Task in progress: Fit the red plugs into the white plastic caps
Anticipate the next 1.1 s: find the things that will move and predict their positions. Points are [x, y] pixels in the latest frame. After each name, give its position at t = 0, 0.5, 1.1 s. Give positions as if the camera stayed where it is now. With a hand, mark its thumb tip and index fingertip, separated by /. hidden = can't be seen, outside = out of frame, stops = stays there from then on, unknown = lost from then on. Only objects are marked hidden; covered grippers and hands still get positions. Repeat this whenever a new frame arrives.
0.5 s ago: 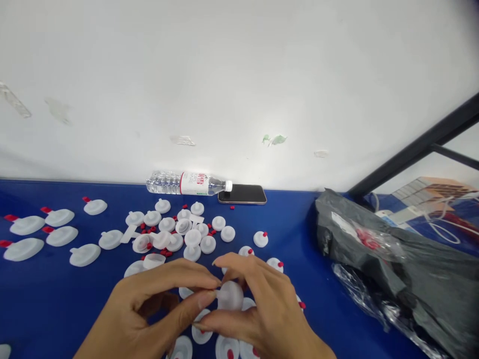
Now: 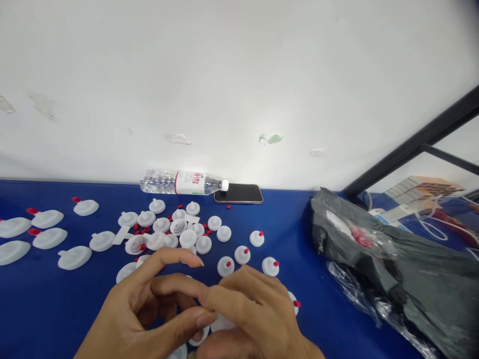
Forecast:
white plastic cap: [222, 323] [293, 242] [283, 230]
right hand: outside/[196, 289] [296, 225]/[296, 224] [284, 221]/[282, 221]

